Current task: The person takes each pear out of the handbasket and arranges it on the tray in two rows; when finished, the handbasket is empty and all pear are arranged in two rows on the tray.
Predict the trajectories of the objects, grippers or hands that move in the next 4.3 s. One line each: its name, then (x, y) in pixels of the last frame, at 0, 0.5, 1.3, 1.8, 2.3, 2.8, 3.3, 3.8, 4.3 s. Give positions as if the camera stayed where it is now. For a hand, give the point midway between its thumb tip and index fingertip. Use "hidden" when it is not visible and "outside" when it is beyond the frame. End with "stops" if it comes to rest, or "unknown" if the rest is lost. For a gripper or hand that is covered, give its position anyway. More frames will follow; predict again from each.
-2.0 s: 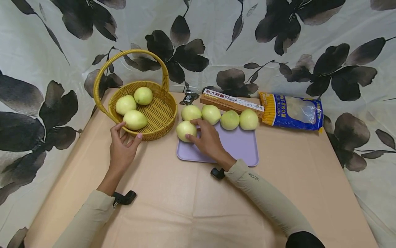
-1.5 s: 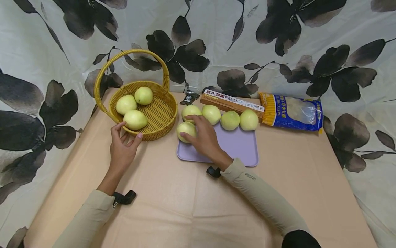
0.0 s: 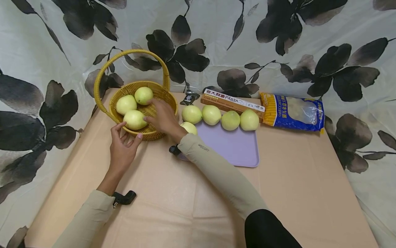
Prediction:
pale green pear: (135, 120) (135, 120) (134, 119) (134, 119) (137, 116) (143, 115) (154, 117) (175, 116) (201, 122)
right hand: (143, 109) (141, 112) (131, 116) (131, 117) (133, 114) (140, 113) (152, 115) (175, 114) (201, 121)

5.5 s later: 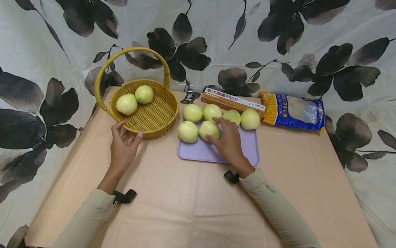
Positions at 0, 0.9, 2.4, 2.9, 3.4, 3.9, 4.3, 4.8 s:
pale green pear: (144, 94) (144, 94) (145, 95) (143, 108) (145, 114) (144, 117) (145, 114) (157, 113)
right hand: (208, 128) (157, 108) (134, 104) (137, 113) (140, 110) (139, 112) (139, 111) (152, 110)

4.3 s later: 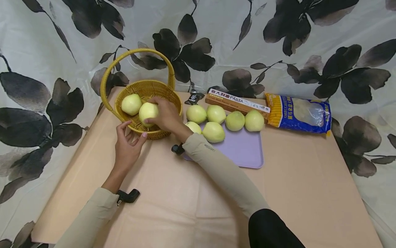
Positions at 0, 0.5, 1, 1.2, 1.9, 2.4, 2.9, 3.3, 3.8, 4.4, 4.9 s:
pale green pear: (149, 114) (161, 113) (190, 118) (205, 120) (240, 133) (234, 136) (238, 135) stops
right hand: (144, 111) (156, 111) (188, 116) (204, 119) (240, 131) (234, 134) (229, 126) (194, 117) (150, 107) (130, 102) (125, 106)

